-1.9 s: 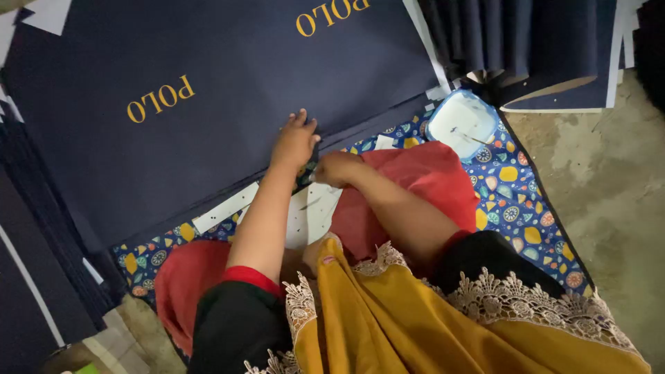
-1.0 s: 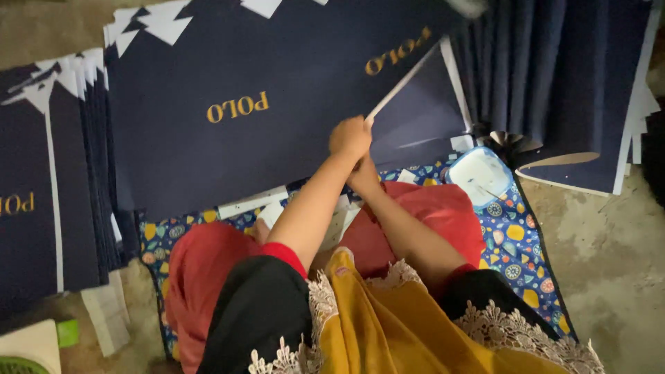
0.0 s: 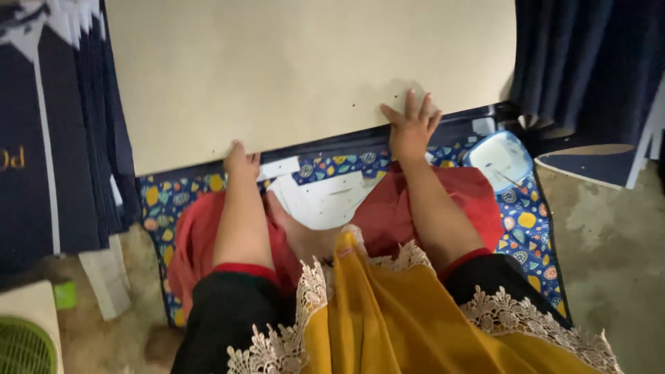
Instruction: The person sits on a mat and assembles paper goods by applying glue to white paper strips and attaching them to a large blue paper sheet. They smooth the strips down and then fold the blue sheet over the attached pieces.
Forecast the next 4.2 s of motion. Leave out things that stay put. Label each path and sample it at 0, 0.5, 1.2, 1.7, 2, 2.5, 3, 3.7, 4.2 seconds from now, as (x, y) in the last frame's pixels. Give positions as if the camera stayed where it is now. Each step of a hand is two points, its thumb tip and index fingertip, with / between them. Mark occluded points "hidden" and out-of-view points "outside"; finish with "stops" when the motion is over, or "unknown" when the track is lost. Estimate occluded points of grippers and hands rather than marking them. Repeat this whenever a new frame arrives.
large navy POLO paper sheet with cream back: (312, 62) (300, 99) (291, 120) (292, 121) (291, 121) (287, 121) (281, 116) stops
left hand: (237, 137)/(232, 147) (235, 144)/(236, 145) (340, 143)/(340, 143) (338, 149)/(338, 151) (340, 148)/(339, 145) (334, 147)/(330, 144) (362, 139)/(368, 143) (360, 141)/(361, 137) (359, 142)/(361, 139)
right hand: (393, 123)/(382, 108) (392, 136)/(407, 107) (373, 152)/(371, 136) (351, 152)/(347, 147) (351, 149)/(347, 147) (362, 150)/(355, 126) (380, 146)/(375, 137) (377, 139)/(369, 139) (377, 145)/(372, 135)

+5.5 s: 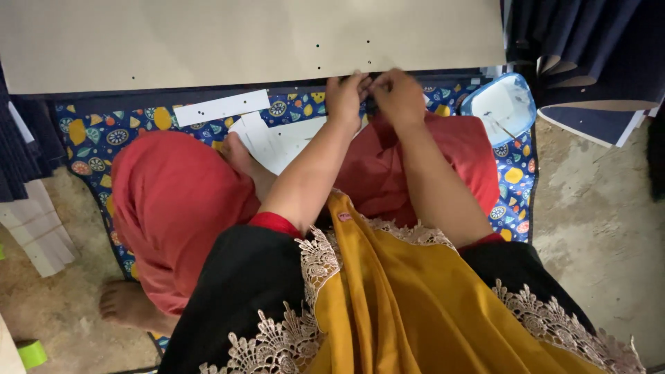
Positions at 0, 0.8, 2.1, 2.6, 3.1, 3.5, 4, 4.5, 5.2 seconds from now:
large navy POLO paper sheet with cream back: (255, 36) (290, 24) (272, 36) (285, 34) (215, 80) (217, 66) (106, 74) (87, 76) (87, 71)
left hand: (359, 71)/(354, 68) (366, 67)/(376, 60) (367, 67)/(377, 65) (375, 78)/(384, 76) (212, 69)/(219, 51) (131, 111)/(134, 109) (121, 101)/(122, 98) (120, 93)/(116, 85) (118, 93)/(115, 82)
right hand: (377, 87)/(376, 87) (382, 77)/(383, 70) (380, 70)/(376, 71) (377, 85)/(374, 97) (361, 103)/(353, 108) (235, 99)/(239, 95) (155, 115)/(128, 96) (110, 109)/(93, 93) (121, 106)/(94, 88)

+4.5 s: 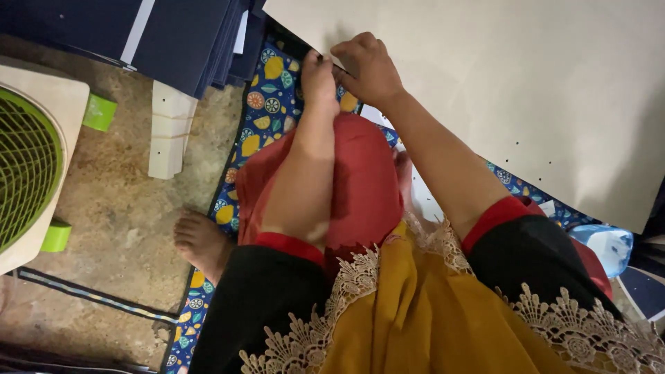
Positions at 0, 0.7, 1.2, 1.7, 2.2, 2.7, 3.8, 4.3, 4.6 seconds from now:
large navy POLO paper sheet with cream back: (494, 83) (492, 79) (492, 78) (500, 86) (524, 100) (526, 110) stops
white paper strip with holes: hidden hidden hidden hidden hidden (482, 189) (496, 183) (488, 176) (493, 186)
left hand: (329, 56)/(332, 48) (326, 55)/(333, 45) (325, 56)/(328, 59) (311, 63)/(307, 70) (384, 56)/(384, 45) (464, 184)/(477, 163) (474, 186)/(481, 166) (446, 176)/(455, 168) (475, 190)/(489, 174)
right hand: (334, 71)/(333, 49) (340, 73)/(332, 45) (343, 74)/(345, 56) (478, 142)/(497, 122) (521, 154)/(533, 135) (503, 214)/(510, 196) (508, 192)/(519, 174) (484, 217)/(489, 201) (480, 212)/(485, 199)

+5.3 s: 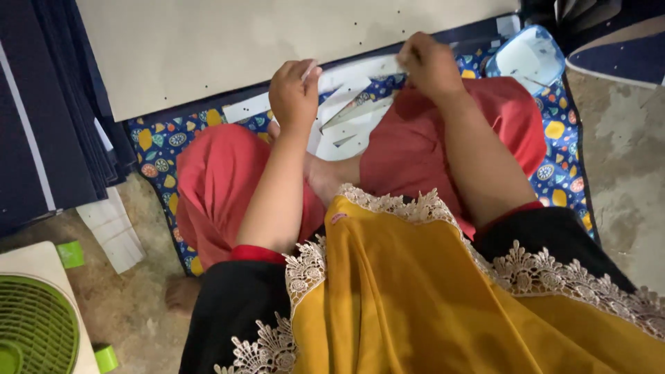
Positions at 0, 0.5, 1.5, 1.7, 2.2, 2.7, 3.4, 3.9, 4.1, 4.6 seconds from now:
thin glue brush: (532, 80) (532, 80) (532, 80) (532, 80) (532, 80) (531, 80) (529, 81) (529, 68) (548, 77) (558, 87)
white paper strip with holes: (359, 68) (307, 37) (331, 40) (330, 38) (336, 28) stops
white paper strip with holes: (355, 74) (312, 50) (308, 41) (310, 39) (316, 29) (312, 27) stops
left hand: (315, 68)/(314, 63) (328, 73)/(327, 57) (319, 74)/(309, 47) (321, 74)/(314, 52) (325, 77)/(320, 49) (336, 80)/(332, 50) (352, 90)/(349, 64) (344, 94)/(338, 69) stops
right hand: (407, 56)/(405, 57) (376, 44)/(377, 47) (354, 83)/(340, 61) (352, 87)/(337, 60) (352, 84)/(340, 54) (531, 39)/(531, 31) (529, 90)/(548, 75) (535, 67)/(537, 62) (558, 77)/(559, 71) (571, 87)/(565, 89)

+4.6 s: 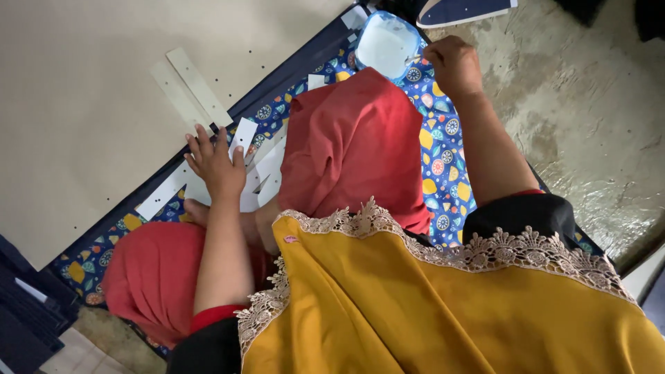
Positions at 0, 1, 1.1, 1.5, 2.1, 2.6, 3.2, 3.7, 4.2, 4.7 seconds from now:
thin glue brush: (418, 58) (176, 71) (172, 81) (181, 89) (150, 92) (139, 94) (138, 100) (160, 103) (168, 116) (145, 86)
left hand: (238, 148)/(222, 129) (230, 151)/(205, 126) (234, 149)/(207, 124) (230, 145)/(202, 124) (238, 144)/(209, 127) (241, 144)/(210, 127) (237, 144)/(204, 128) (237, 143)/(205, 126) stops
right hand: (430, 52)/(426, 55) (196, 47)/(194, 51) (187, 62)/(189, 66) (189, 68)/(191, 71) (160, 74)/(160, 77) (154, 80)/(152, 84) (158, 86)/(152, 92) (175, 87)/(170, 94) (188, 105)/(187, 111) (158, 60)/(156, 64)

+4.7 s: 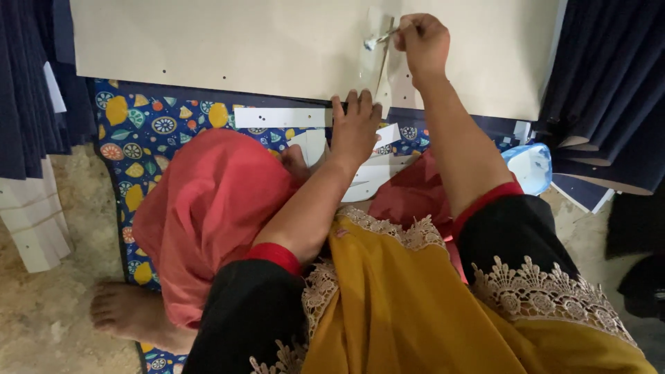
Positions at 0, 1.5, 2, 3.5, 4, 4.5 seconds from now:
thin glue brush: (384, 36) (391, 95) (402, 66) (555, 168) (518, 183) (530, 188)
white paper strip with holes: (391, 71) (391, 71) (391, 71) (391, 71) (386, 72) (407, 78)
left hand: (377, 137)/(374, 105) (377, 138)/(378, 105) (377, 137)/(376, 105) (366, 115)/(368, 109) (335, 75)/(337, 72) (353, 83)/(358, 83)
right hand: (408, 24)/(401, 25) (401, 106)/(394, 107) (419, 72)/(410, 78) (571, 179)/(573, 172) (533, 186)/(542, 178) (504, 99)/(505, 86)

